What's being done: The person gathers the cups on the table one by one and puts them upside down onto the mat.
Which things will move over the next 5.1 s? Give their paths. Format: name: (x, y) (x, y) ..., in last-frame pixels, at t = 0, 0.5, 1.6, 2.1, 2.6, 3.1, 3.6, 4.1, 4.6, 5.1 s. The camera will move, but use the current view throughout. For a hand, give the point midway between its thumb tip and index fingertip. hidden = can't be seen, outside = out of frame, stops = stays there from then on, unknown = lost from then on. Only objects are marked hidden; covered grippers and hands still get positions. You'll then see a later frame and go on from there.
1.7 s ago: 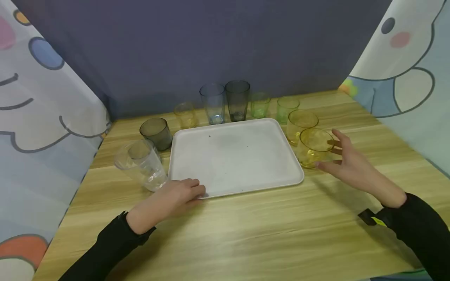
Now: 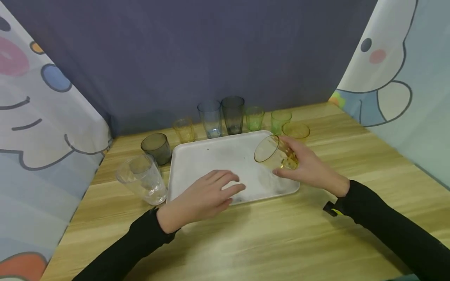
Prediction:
wide yellow cup: (276, 155) (268, 159) (261, 161) (220, 161) (209, 171) (203, 180) (202, 181) stops
left hand: (237, 198) (270, 175) (265, 164) (222, 157) (205, 167) (198, 175) (195, 177) (195, 179) (192, 176) (185, 202)
right hand: (279, 153) (259, 161) (273, 159) (287, 162) (289, 163) stops

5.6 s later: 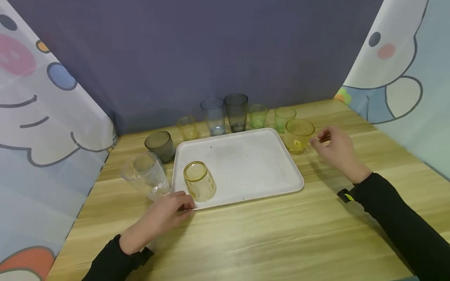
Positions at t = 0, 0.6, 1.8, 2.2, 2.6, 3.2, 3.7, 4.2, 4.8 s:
wide yellow cup: (298, 136) (296, 135) (272, 135) (261, 148) (265, 152) (265, 154) (259, 153) (248, 169) (238, 176)
left hand: (191, 216) (188, 216) (191, 218) (231, 185) (266, 165) (268, 163) (265, 157) (259, 167) (245, 172)
right hand: (317, 139) (302, 129) (272, 133) (258, 148) (253, 156) (256, 154) (261, 154) (277, 147) (293, 161)

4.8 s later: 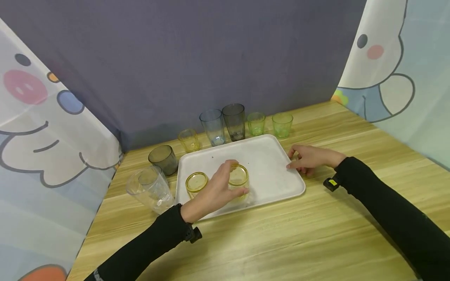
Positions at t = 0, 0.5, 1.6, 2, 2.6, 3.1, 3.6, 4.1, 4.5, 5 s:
light green cup: (282, 125) (282, 125) (282, 125) (282, 125) (282, 125) (279, 126) (276, 125) (271, 138) (269, 149) (261, 154)
left hand: (243, 177) (240, 178) (241, 181) (202, 218) (190, 228) (189, 228) (188, 228) (189, 229) (201, 228) (257, 179)
right hand: (291, 164) (292, 165) (292, 166) (293, 166) (295, 121) (284, 122) (284, 118) (276, 137) (270, 149) (261, 154)

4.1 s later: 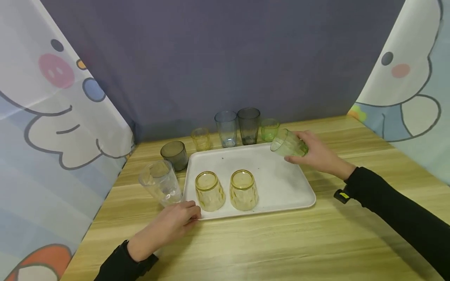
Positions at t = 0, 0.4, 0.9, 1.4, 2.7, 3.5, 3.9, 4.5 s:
light green cup: (289, 144) (286, 155) (278, 158) (281, 158) (272, 161) (276, 180) (275, 186) (276, 188)
left hand: (195, 227) (208, 228) (271, 184) (283, 166) (279, 158) (281, 178) (280, 185) (282, 186)
right hand: (291, 145) (285, 155) (275, 159) (270, 161) (297, 152) (299, 165) stops

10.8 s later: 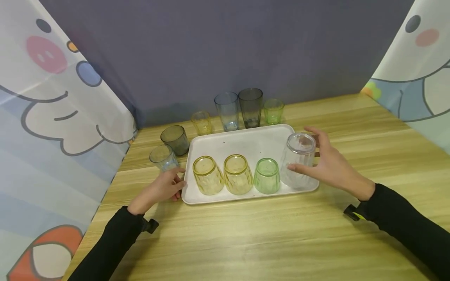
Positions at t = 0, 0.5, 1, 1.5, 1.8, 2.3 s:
small blue cup: (164, 159) (164, 159) (164, 160) (167, 153) (179, 143) (199, 132)
left hand: (182, 178) (166, 158) (157, 155) (167, 151) (179, 140) (196, 132)
right hand: (302, 146) (323, 130) (312, 157) (311, 162) (312, 162) (314, 115)

